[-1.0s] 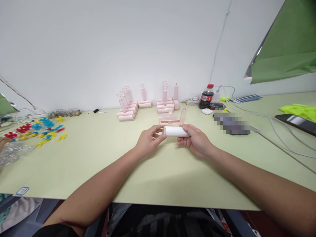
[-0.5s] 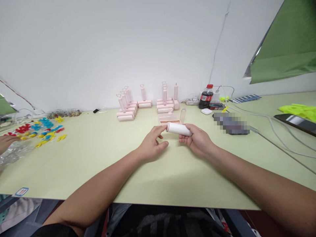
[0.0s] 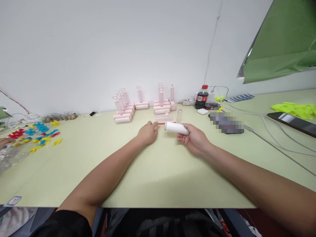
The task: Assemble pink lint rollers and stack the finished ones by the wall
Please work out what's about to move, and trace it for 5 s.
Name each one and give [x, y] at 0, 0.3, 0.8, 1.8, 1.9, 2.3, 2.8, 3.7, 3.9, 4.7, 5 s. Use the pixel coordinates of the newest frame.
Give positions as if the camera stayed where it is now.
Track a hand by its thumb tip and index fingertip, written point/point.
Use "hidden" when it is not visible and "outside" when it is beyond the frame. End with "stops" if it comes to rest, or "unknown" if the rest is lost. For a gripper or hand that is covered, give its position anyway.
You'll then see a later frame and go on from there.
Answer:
white adhesive roll: [176, 128] [175, 130] [177, 128] [175, 138] [175, 133] [175, 133] [174, 135] [171, 140] [171, 138] [169, 154] [168, 156]
pink lint roller frame: [166, 122] [166, 122] [163, 124] [157, 142] [157, 139] [158, 142] [160, 139] [167, 130] [166, 129] [163, 149] [161, 155]
left hand: [156, 129]/[158, 124] [164, 127]/[163, 126] [157, 128]/[157, 128] [161, 144]/[157, 134] [155, 135]/[155, 130] [151, 132]/[151, 136] [158, 142]/[157, 141] [161, 130]/[165, 138] [159, 131]/[163, 139] [169, 146]/[174, 136] [167, 142]/[172, 139]
right hand: [183, 125]/[181, 125] [180, 126]/[178, 125] [182, 125]/[181, 124] [180, 133]/[182, 126] [181, 127]/[185, 123] [179, 125]/[181, 124] [178, 126]/[180, 125] [175, 130]/[178, 130] [181, 124]/[177, 128] [170, 134]/[159, 147] [169, 134]/[157, 150]

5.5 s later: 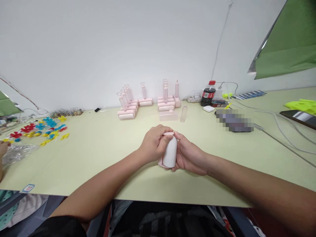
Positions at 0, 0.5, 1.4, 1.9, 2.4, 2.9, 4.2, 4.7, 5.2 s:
white adhesive roll: [170, 153] [172, 150] [153, 129] [151, 127] [144, 132] [147, 135] [151, 132] [154, 132] [157, 128]
pink lint roller frame: [162, 153] [164, 149] [146, 131] [146, 128] [151, 131] [153, 136] [156, 138] [158, 140] [160, 136]
clear pink handle tube: [184, 114] [184, 114] [184, 114] [183, 114] [161, 132] [161, 138] [163, 142] [165, 144] [169, 138]
left hand: [172, 134]/[175, 134] [163, 128]/[174, 131] [148, 121]/[156, 120] [142, 116]/[150, 119] [149, 119]/[150, 123] [154, 124]/[154, 119] [160, 131]/[155, 122] [162, 132]/[158, 125] [168, 125]/[164, 123]
right hand: [173, 132]/[158, 145] [174, 130]/[161, 144] [182, 125]/[180, 119] [180, 122]/[179, 112] [173, 139]/[166, 131] [168, 143]/[164, 137] [167, 139]/[163, 146] [165, 140]/[164, 148] [166, 140]/[170, 144]

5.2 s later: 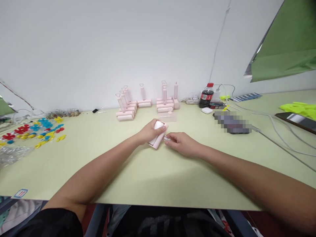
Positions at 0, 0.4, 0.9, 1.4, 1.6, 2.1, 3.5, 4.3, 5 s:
white adhesive roll: [157, 130] [188, 113] [223, 102] [219, 105] [218, 106] [218, 105] [178, 115] [165, 127] hidden
pink lint roller frame: [159, 138] [187, 120] [213, 108] [208, 111] [208, 112] [208, 113] [179, 121] [169, 132] [170, 131]
clear pink handle tube: [169, 140] [183, 135] [195, 119] [190, 127] [190, 129] [189, 129] [182, 136] [182, 146] [181, 146]
pink heart-loop handle cap: hidden hidden [173, 117] [180, 133] [180, 135] [180, 137] [185, 152] [195, 160] [192, 160]
translucent roller cover: [167, 118] [167, 118] [167, 118] [167, 118] [167, 118] [167, 118] [164, 116] [159, 120] [166, 125]
left hand: [168, 127]/[163, 125] [175, 95]/[176, 100] [171, 114]/[171, 119] [182, 133]/[181, 138] [182, 135]/[183, 142] [183, 137]/[182, 145] [165, 123]/[166, 113] [156, 126]/[157, 121] [162, 132]/[162, 125]
right hand: [165, 142]/[169, 146] [173, 128]/[182, 132] [195, 105]/[198, 113] [191, 108]/[195, 118] [188, 109]/[195, 119] [185, 112]/[193, 120] [176, 123]/[175, 129] [168, 136]/[171, 144] [168, 132]/[170, 141]

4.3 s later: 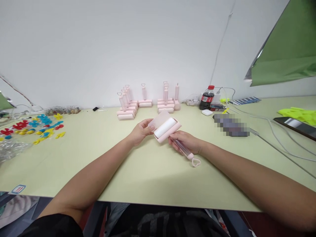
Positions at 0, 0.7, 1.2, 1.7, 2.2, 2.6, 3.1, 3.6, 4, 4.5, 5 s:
pink lint roller frame: [169, 132] [170, 131] [183, 133] [146, 109] [143, 107] hidden hidden hidden hidden hidden hidden
clear pink handle tube: [182, 147] [181, 146] [159, 116] [145, 96] [142, 97] hidden hidden hidden hidden hidden hidden
pink heart-loop handle cap: [194, 161] [192, 161] [163, 114] [145, 84] [142, 87] hidden hidden hidden hidden hidden hidden
translucent roller cover: [159, 120] [166, 125] hidden hidden hidden hidden hidden hidden hidden hidden hidden
pink lint roller with heart handle: [177, 99] [177, 99] [177, 99] [177, 99] [177, 99] [177, 99] [177, 99] [179, 98] [179, 99] [188, 105] [197, 107]
translucent roller cover: hidden hidden hidden hidden hidden hidden hidden hidden hidden [186, 112] [195, 116]
left hand: [156, 126]/[157, 121] [162, 132]/[162, 125] [181, 135]/[181, 134] [146, 93]/[144, 91] [143, 93]/[139, 90] [175, 87]/[178, 84] [180, 89]/[182, 85] [179, 88]/[181, 84] [178, 87]/[181, 84] [185, 84]/[190, 80] [189, 88]/[193, 90]

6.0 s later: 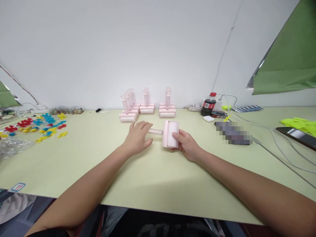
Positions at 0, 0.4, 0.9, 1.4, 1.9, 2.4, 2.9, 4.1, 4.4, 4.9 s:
pink lint roller with heart handle: [163, 133] [141, 112] [113, 101] [161, 120] [178, 141] [173, 148] [171, 158] [180, 159] stops
translucent roller cover: [173, 134] [178, 129] [145, 132] stops
white adhesive roll: hidden [147, 105] [107, 91] [157, 110] [174, 129] [163, 138] [164, 144] [162, 138] [161, 141] [162, 142]
left hand: [149, 136]/[151, 127] [137, 121]/[135, 121] [126, 110]/[124, 116] [164, 136]/[163, 134] [148, 132]/[150, 134] [154, 131]/[156, 133] [171, 152]/[173, 142] [164, 146]/[163, 133] [161, 147]/[162, 136] [161, 148]/[163, 138]
right hand: [171, 133]/[169, 132] [176, 127]/[177, 123] [148, 134]/[145, 127] [155, 132]/[155, 128] [169, 141]/[174, 147] [166, 149]/[175, 156] [170, 142]/[171, 137] [175, 141]/[172, 136] [173, 143]/[167, 137] [172, 144]/[167, 140]

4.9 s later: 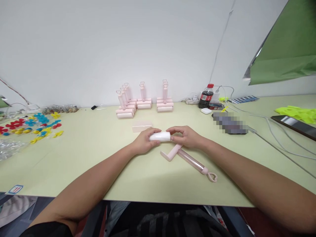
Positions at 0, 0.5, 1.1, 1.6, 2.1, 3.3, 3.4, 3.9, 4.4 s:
white adhesive roll: [160, 136] [158, 134] [161, 133] [166, 127] [118, 115] [149, 110] [135, 105] [127, 121] [127, 121]
round pink end cap: hidden hidden [150, 134] [154, 144] stops
left hand: [160, 142]/[161, 132] [158, 139]/[158, 130] [159, 139]/[158, 126] [155, 136]/[155, 124] [122, 106]/[111, 103] [149, 105]/[144, 100] [136, 100]/[129, 95] [131, 116]/[122, 109] [153, 132]/[150, 123]
right hand: [171, 138]/[166, 134] [171, 136]/[165, 127] [169, 135]/[167, 128] [172, 128]/[171, 123] [171, 135]/[168, 130] [172, 135]/[171, 134] [173, 135]/[172, 134] [173, 135]/[174, 137] [172, 135]/[173, 137]

